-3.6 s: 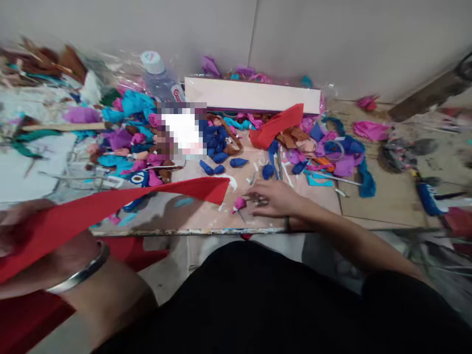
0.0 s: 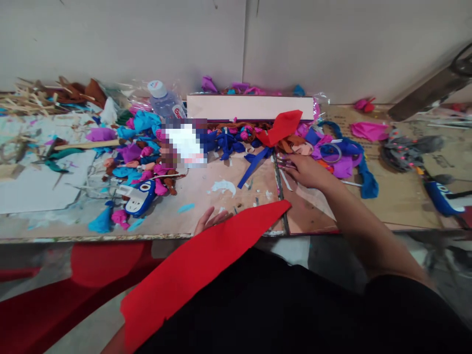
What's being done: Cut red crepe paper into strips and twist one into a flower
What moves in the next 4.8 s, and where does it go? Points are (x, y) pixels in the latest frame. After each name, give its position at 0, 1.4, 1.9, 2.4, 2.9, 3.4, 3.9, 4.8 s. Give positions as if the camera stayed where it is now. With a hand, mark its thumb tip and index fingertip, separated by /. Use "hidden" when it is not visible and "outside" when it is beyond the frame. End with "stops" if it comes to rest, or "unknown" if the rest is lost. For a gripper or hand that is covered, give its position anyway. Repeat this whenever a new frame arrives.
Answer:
red crepe paper sheet: hidden (251, 182) (248, 172) (243, 184) (244, 187) (242, 194) (246, 186) (247, 172)
right hand: (286, 168)/(283, 160) (252, 260)/(260, 245) (249, 210)/(256, 210) (246, 178)/(255, 182) (242, 180)/(248, 183) (250, 168)/(256, 174) unknown

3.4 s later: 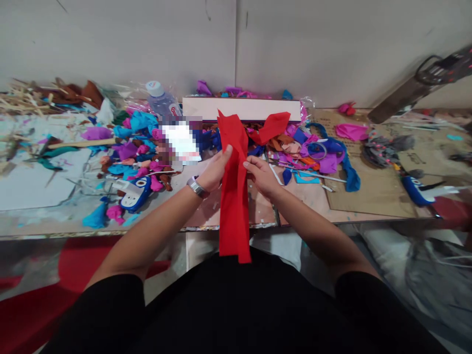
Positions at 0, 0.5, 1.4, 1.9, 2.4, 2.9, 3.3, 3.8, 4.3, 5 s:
red crepe paper sheet: (235, 187) (239, 182) (240, 169) (241, 153) (240, 149) (242, 147) (243, 147) (240, 149) stops
pink thread snips: hidden hidden (290, 151) (275, 180) (269, 226) (263, 236) (257, 238) (255, 235) (250, 236) (254, 233)

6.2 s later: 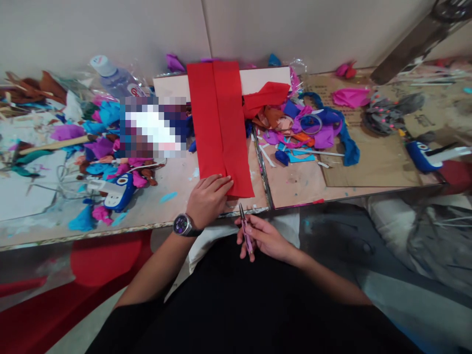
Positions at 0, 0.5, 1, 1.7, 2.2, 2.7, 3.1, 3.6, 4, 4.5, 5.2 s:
red crepe paper sheet: (220, 130) (219, 130) (220, 134) (221, 138) (221, 142) (222, 141) (221, 145) (221, 147) stops
pink thread snips: (246, 229) (242, 226) (242, 229) (245, 233) (247, 234) (251, 232) (253, 234) (246, 241) (245, 240) (246, 239) (247, 237)
left hand: (224, 192)/(235, 183) (224, 198)/(231, 181) (230, 201)/(238, 190) (233, 212)/(239, 207) (236, 215)/(241, 209) (236, 219)/(242, 213) (237, 217)/(242, 213) (238, 216)/(242, 210) (237, 217)/(243, 213) stops
right hand: (244, 227)/(236, 224) (240, 229)/(234, 221) (239, 227)/(233, 220) (242, 232)/(237, 223) (244, 231)/(237, 226) (251, 221)/(238, 227) (255, 221)/(240, 229) (246, 234)/(238, 232) (245, 234)/(238, 232) (243, 231)/(239, 232) (245, 231)/(243, 234)

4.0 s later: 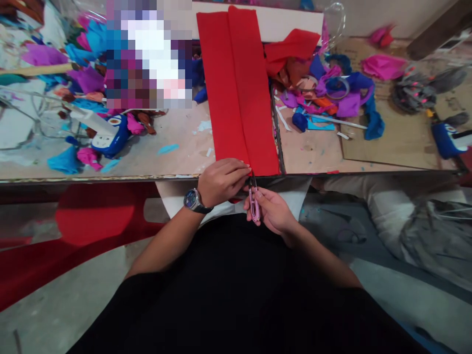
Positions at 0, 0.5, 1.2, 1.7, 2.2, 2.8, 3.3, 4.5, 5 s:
red crepe paper sheet: (237, 93) (236, 93) (236, 95) (236, 99) (236, 100) (236, 99) (237, 101) (274, 19) outside
left hand: (247, 178)/(253, 174) (246, 181)/(252, 176) (245, 182)/(252, 175) (246, 181)/(252, 175) (245, 182)/(254, 176) (245, 182)/(251, 178) (244, 183)/(252, 178) (244, 120)/(241, 99) (216, 61)/(225, 67)

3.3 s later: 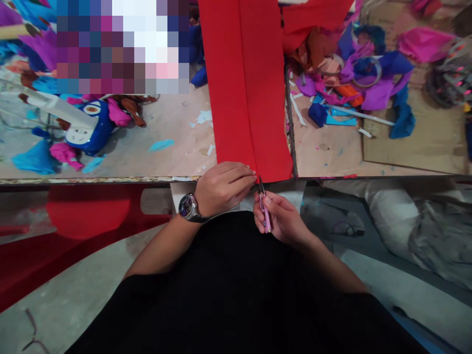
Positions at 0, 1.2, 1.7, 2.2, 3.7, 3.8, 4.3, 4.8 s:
red crepe paper sheet: (246, 85) outside outside (249, 89) hidden (265, 103) (265, 95) (271, 90)
pink thread snips: (264, 206) hidden hidden outside (307, 177) (298, 203) (266, 232) (272, 225)
left hand: (251, 186)/(260, 182) (256, 112)/(253, 82) (225, 18)/(235, 32) (221, 142)/(225, 126) unknown

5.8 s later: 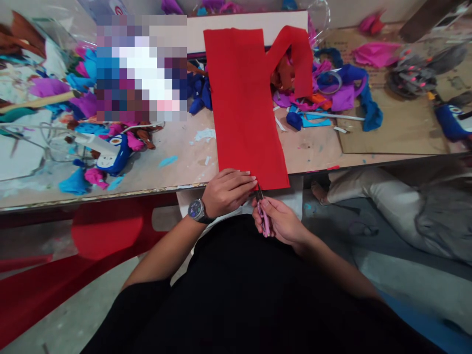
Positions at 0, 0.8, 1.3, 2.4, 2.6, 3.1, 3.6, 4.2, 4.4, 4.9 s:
left hand: (249, 193)/(259, 186) (249, 195)/(255, 190) (246, 193)/(254, 190) (245, 195)/(253, 190) (243, 193)/(254, 188) (241, 193)/(250, 188) (243, 197)/(250, 192) stops

